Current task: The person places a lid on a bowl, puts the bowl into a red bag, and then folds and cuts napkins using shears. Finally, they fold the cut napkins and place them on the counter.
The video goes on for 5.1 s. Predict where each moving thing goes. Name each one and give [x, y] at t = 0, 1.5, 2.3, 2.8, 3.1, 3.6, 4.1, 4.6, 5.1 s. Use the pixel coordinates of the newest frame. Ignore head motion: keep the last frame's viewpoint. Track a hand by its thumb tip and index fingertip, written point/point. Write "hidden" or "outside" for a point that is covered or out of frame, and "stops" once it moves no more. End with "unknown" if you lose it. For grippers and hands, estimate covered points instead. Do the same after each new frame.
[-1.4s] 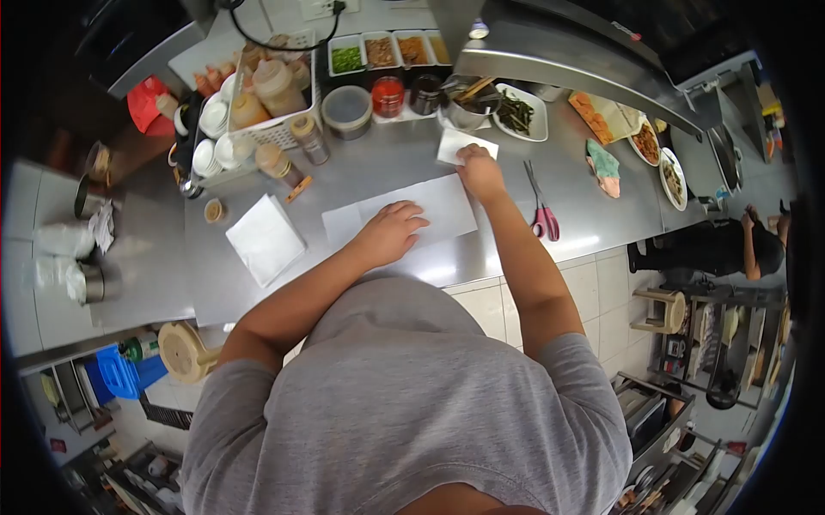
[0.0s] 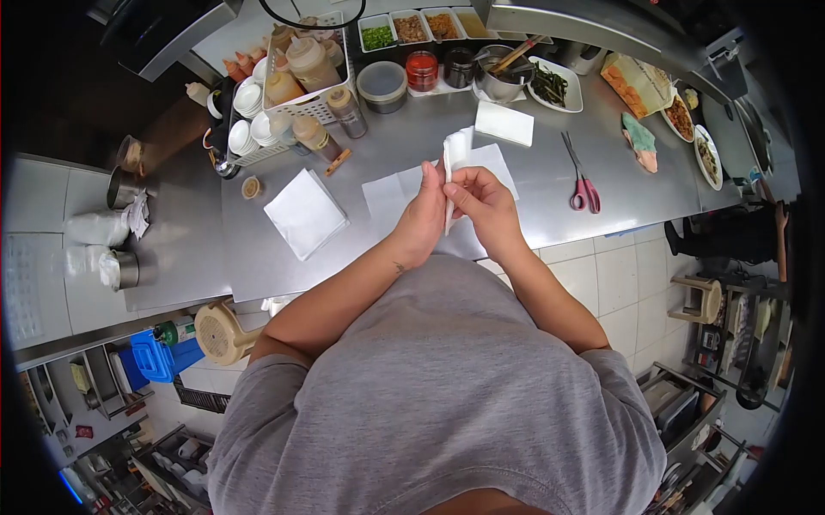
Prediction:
white paper napkin: [451, 167] [443, 168] [432, 143] [440, 146] [437, 146] [428, 162] [393, 167] [417, 146] [424, 144]
white paper napkin: hidden hidden hidden hidden hidden [452, 155] [502, 123] [456, 115] [456, 115]
left hand: [425, 155]/[467, 153] [423, 153]/[464, 159] [429, 154]/[435, 147] [435, 156]/[437, 147] [436, 158]/[437, 142] [425, 154]/[437, 158] [389, 154]/[393, 150] [404, 169]/[410, 135] [408, 174]/[412, 133]
right hand: [455, 178]/[449, 183] [459, 177]/[454, 171] [443, 166]/[445, 163] [446, 162]/[441, 163] [445, 165]/[443, 165] [464, 156]/[457, 160] [504, 113]/[505, 115] [424, 152]/[440, 124] [438, 139]/[436, 143]

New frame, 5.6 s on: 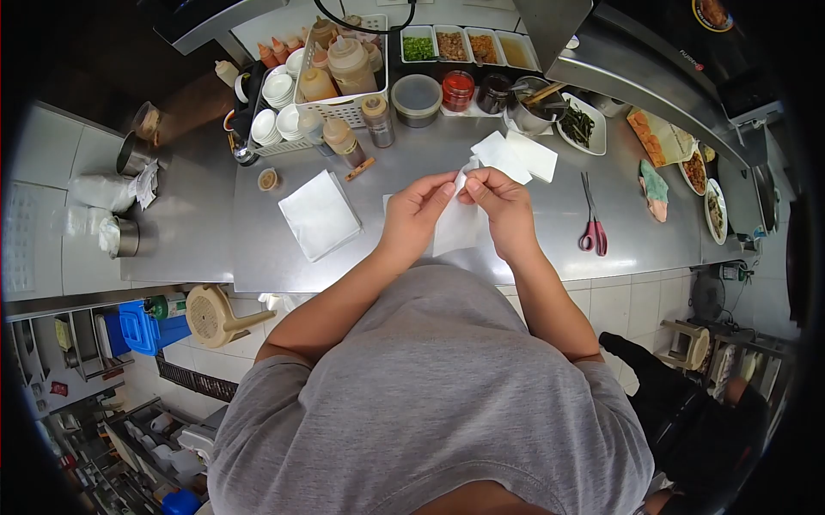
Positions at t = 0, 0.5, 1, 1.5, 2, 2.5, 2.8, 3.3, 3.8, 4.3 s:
white paper napkin: [458, 200] [453, 201] [454, 204] [442, 188] [442, 190] [468, 209] [454, 195] [432, 231] [455, 231] [458, 235]
left hand: [452, 186]/[455, 172] [447, 186]/[447, 183] [426, 168]/[431, 172] [402, 161]/[415, 155] [400, 167]/[411, 159] [440, 178]/[431, 143] [445, 171]/[446, 162] [388, 204]/[393, 201] [393, 211]/[392, 210] [397, 218]/[389, 213]
right hand: [469, 176]/[460, 179] [468, 182]/[458, 187] [494, 176]/[482, 176] [447, 245]/[469, 172] [477, 209]/[470, 202] [500, 183]/[498, 178] [480, 198]/[484, 184] [488, 243]/[486, 236] [506, 225]/[509, 208] [510, 224]/[521, 206]

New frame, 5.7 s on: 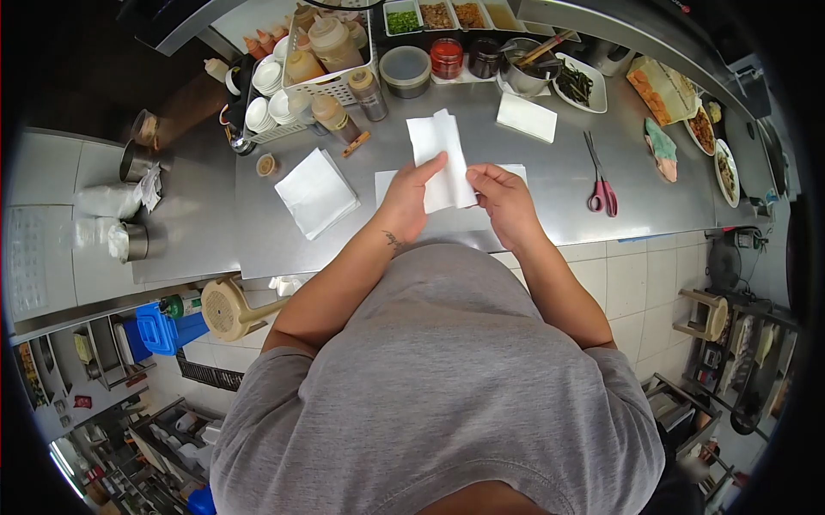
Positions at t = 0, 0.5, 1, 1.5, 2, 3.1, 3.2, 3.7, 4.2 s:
white paper napkin: [441, 161] [501, 166] [554, 218] [561, 246] [519, 206] [574, 241] [574, 242] [585, 227] [606, 234]
left hand: [432, 143]/[441, 138] [486, 193]/[491, 158] [554, 183]/[557, 200] [560, 211]/[563, 229] [491, 188]/[496, 197] [578, 219]/[575, 227] [581, 219]/[579, 227] [595, 214]/[597, 216] [609, 227]/[609, 222]
right hand: [469, 171]/[460, 175] [509, 163]/[498, 160] [550, 209]/[545, 210] [554, 238]/[549, 240] [493, 217]/[495, 216] outside outside outside [656, 433]/[658, 429]

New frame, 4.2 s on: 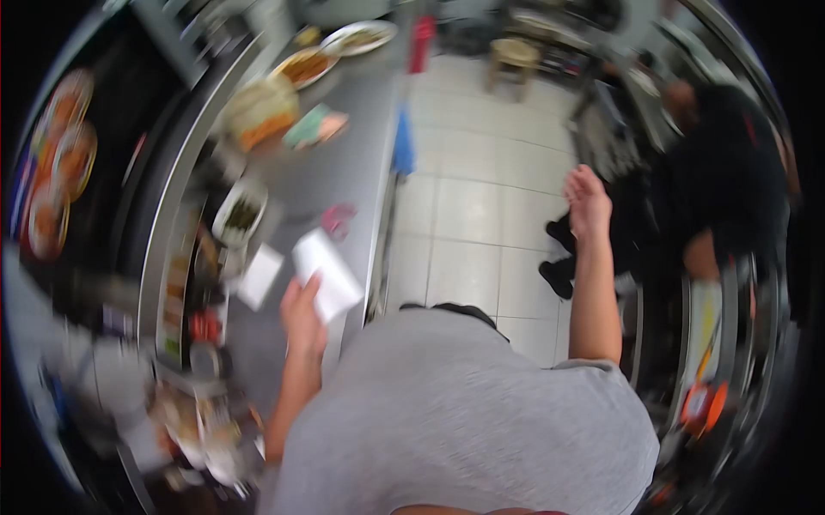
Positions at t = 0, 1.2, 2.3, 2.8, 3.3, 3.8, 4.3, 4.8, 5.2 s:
stack of folded white napkins: [259, 276] [259, 276] [259, 276] [259, 276] [259, 276] [259, 276] [259, 276] [254, 298] [254, 298]
white paper napkin: [327, 274] [278, 388] [267, 374] [245, 392] [305, 371] stops
left hand: [317, 275]/[319, 267] [256, 384]/[263, 366] [268, 397]/[230, 393] [242, 437]/[227, 408] [311, 417]/[288, 409] [309, 417]/[286, 408] [294, 409]/[269, 403] [294, 415]/[275, 409] [287, 410]/[272, 404]
right hand: [587, 179]/[585, 174] [258, 366]/[261, 371] [284, 317]/[270, 304] [286, 362]/[260, 350] [306, 313]/[302, 306] [308, 312]/[299, 299] [260, 289]/[249, 287] [263, 306]/[258, 298] [262, 296]/[262, 289]

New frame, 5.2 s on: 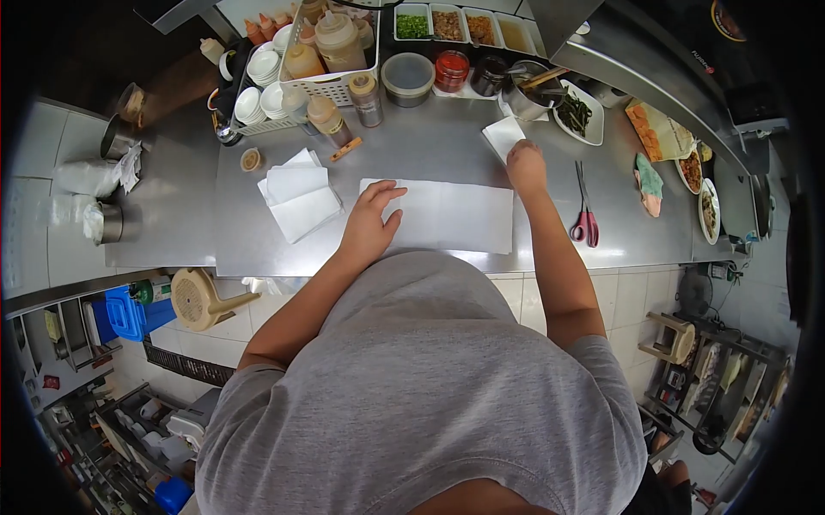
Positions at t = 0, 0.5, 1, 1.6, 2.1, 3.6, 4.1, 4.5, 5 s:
stack of folded white napkins: [508, 142] [511, 145] [522, 154] [524, 158] [537, 173] stops
white paper napkin: hidden hidden hidden [530, 151] [517, 170] [442, 224] [453, 235] stops
left hand: [399, 210]/[404, 188] [398, 210]/[402, 190] [401, 212]/[407, 192] [402, 215]/[408, 196] [432, 195]/[435, 155] [373, 198]/[365, 180] [383, 198]/[372, 163] [385, 196]/[378, 163] [401, 195]/[401, 166]
right hand: [509, 150]/[514, 148] [511, 147]/[513, 143] [520, 156]/[520, 157] [517, 147]/[527, 146] [554, 124]/[544, 122] [503, 210]/[508, 210] [516, 170]/[528, 168] [521, 163]/[522, 163] [516, 172]/[522, 165]

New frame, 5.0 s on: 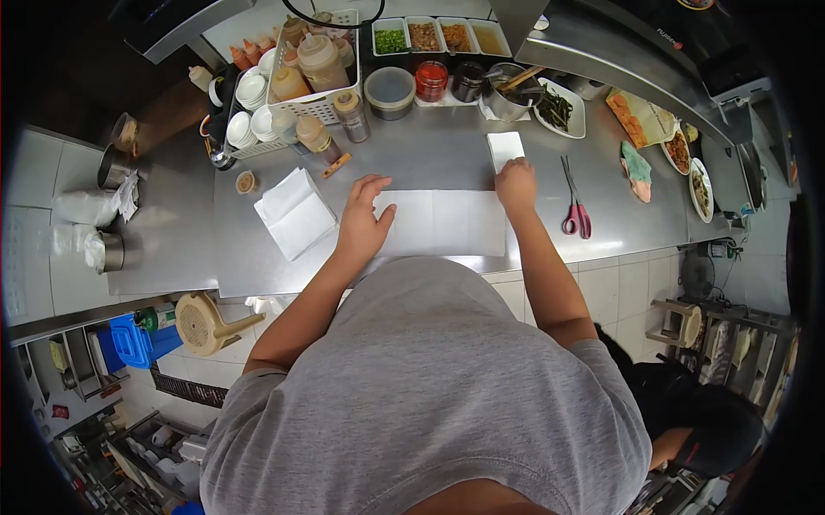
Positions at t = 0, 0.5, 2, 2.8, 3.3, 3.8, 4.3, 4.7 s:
white paper napkin: [507, 152] [493, 148] [436, 184] [445, 173] [434, 174] [436, 175] [439, 184] [442, 187]
left hand: [391, 204]/[389, 177] [419, 198]/[418, 178] [406, 156]/[455, 173] [414, 158]/[449, 170] [388, 156]/[446, 167] [386, 157]/[447, 167] [391, 159]/[441, 170] [410, 194]/[399, 171]
right hand: [502, 173]/[508, 166] [507, 154]/[501, 153] [444, 190]/[437, 198] [451, 183]/[443, 191] [428, 223]/[434, 200] [432, 223]/[436, 204] [440, 217]/[438, 214] [498, 187]/[491, 185]

